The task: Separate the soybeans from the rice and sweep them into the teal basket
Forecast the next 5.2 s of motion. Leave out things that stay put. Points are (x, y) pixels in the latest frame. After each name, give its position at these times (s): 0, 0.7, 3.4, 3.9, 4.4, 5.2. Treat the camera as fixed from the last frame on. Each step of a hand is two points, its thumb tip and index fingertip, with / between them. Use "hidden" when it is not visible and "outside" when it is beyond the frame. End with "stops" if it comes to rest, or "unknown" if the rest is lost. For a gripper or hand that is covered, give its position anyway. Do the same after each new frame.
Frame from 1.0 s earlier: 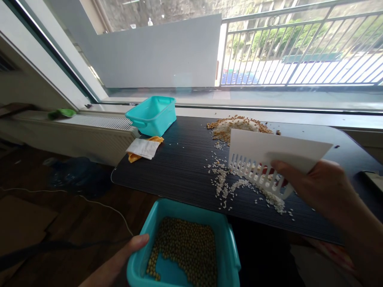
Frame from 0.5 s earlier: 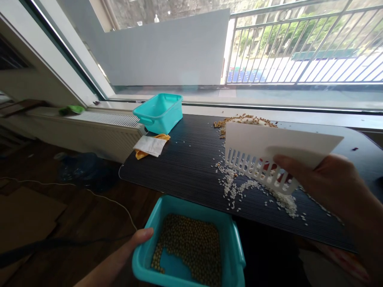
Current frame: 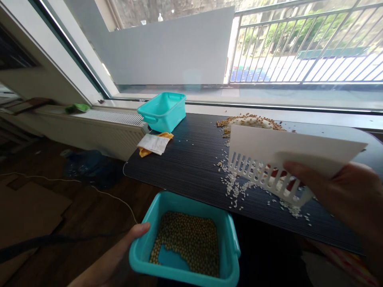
teal basket with soybeans: (197, 245) (206, 250) hidden hidden (214, 258) (213, 255)
white slotted plastic scraper: (282, 159) (296, 167) (325, 165) (315, 165) (299, 166) (303, 178)
small scatter of rice and soybeans: (254, 185) (250, 184) (258, 181) (257, 182) (253, 184) (246, 182)
right hand: (286, 166)/(283, 169) (297, 172)/(298, 175) (335, 168)/(331, 177) (322, 167)/(320, 175) (305, 168)/(304, 172) (305, 180)/(308, 184)

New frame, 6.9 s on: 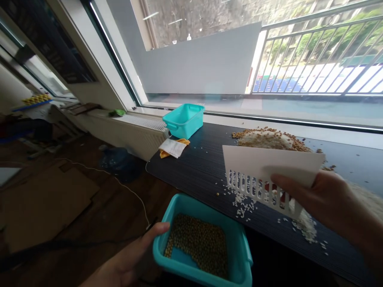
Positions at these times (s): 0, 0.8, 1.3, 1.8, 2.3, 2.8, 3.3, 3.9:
white slotted plastic scraper: (268, 175) (315, 180) (350, 183) (327, 174) (285, 169) (283, 172) (270, 165) (258, 161)
small scatter of rice and soybeans: (260, 197) (271, 197) (271, 197) (271, 197) (270, 197) (267, 200) (264, 197) (262, 197)

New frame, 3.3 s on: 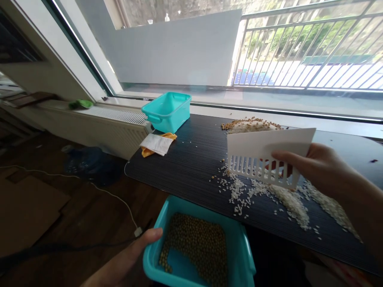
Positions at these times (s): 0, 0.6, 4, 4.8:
teal basket with soybeans: (199, 246) (197, 244) (217, 258) (212, 255)
white slotted plastic scraper: (267, 156) (254, 152) (298, 162) (266, 175)
small scatter of rice and soybeans: (263, 191) (261, 190) (259, 188) (253, 197)
left hand: (163, 226)/(182, 232) (160, 223)/(178, 230) (168, 237)/(185, 231) (174, 230)/(193, 243)
right hand: (271, 152)/(275, 158) (257, 154)/(258, 160) (306, 162)/(306, 169) (274, 176)/(275, 185)

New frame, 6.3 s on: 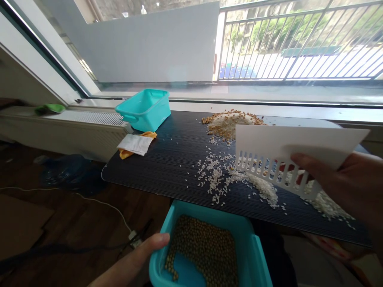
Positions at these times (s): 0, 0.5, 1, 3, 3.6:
white slotted plastic scraper: (289, 156) (277, 162) (271, 172) (249, 192) (229, 180)
small scatter of rice and soybeans: (238, 176) (234, 176) (231, 180) (237, 165) (234, 161)
right hand: (295, 156)/(300, 163) (281, 161)/(283, 167) (277, 171)/(283, 178) (258, 206)/(255, 198) (242, 188)/(238, 179)

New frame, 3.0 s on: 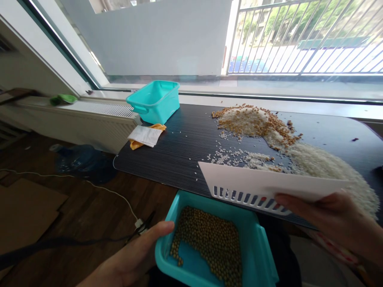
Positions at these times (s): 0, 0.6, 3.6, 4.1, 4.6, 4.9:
teal basket with soybeans: (214, 242) (211, 238) (241, 253) stops
white slotted plastic scraper: (263, 187) (241, 175) (281, 187) (341, 159) (343, 152) (325, 157)
small scatter of rice and soybeans: (248, 161) (245, 157) (221, 157) (255, 170) stops
left hand: (174, 221)/(192, 231) (172, 219)/(191, 227) (195, 227)/(215, 235) (194, 228)/(215, 234) (198, 226)/(217, 236) (199, 226)/(219, 240)
right hand: (273, 202)/(269, 194) (255, 183)/(251, 174) (295, 193)/(287, 193) (360, 161)/(364, 165) (349, 158)/(353, 166) (332, 163)/(332, 169)

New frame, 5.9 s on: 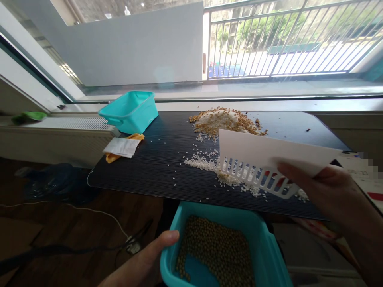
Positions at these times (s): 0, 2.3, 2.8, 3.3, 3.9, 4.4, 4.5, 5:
teal basket with soybeans: (220, 250) (211, 247) (213, 247) (215, 249) (219, 250) stops
white slotted plastic scraper: (269, 161) (262, 170) (237, 187) (272, 171) (274, 171) (267, 176) (265, 180) (277, 156)
small scatter of rice and soybeans: (227, 173) (219, 173) (215, 156) (223, 173) (225, 174) (221, 178) (221, 180) (229, 173)
left hand: (177, 230)/(199, 235) (168, 227)/(191, 231) (169, 230)/(190, 232) (172, 228)/(194, 233) stops
right hand: (276, 166)/(276, 163) (268, 178)/(276, 180) (243, 194)/(244, 191) (281, 181)/(289, 183) (282, 179)/(288, 176) (277, 184)/(287, 187) (272, 186)/(283, 192) (281, 159)/(289, 167)

